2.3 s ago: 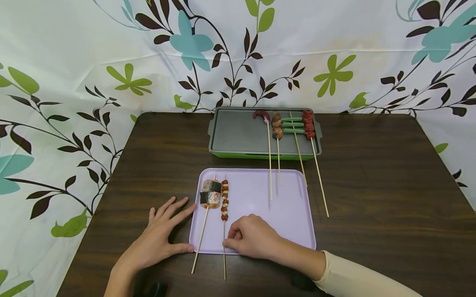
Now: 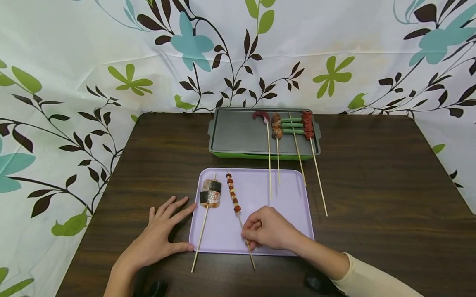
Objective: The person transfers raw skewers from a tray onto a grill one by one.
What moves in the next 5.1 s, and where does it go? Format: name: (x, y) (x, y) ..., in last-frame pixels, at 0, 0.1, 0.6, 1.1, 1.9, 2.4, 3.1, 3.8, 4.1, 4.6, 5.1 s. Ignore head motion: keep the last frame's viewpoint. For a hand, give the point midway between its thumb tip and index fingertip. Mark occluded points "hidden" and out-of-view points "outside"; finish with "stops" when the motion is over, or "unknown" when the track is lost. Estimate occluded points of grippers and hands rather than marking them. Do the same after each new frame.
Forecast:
thin red and yellow chunk skewer: (236, 204) (236, 203) (237, 187) (247, 158) (251, 143) (251, 140) stops
right hand: (241, 241) (240, 240) (241, 225) (246, 191) (248, 166) (250, 162) (250, 163) (251, 169) (246, 177) (224, 211) (212, 238)

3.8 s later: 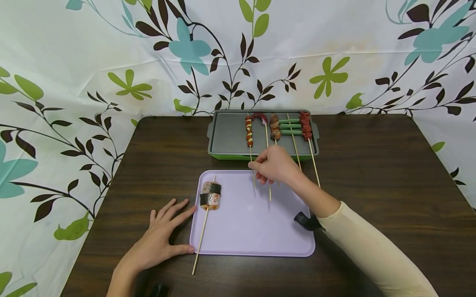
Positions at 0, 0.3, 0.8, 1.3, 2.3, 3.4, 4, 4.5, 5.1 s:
seaweed-wrapped fish skewer: (209, 202) (209, 202) (209, 202) (209, 202) (209, 202) (215, 201) (219, 201) (217, 204) (217, 172)
right hand: (249, 170) (244, 178) (223, 212) (212, 239) (200, 246) (215, 243) (225, 241) (224, 245) (223, 213)

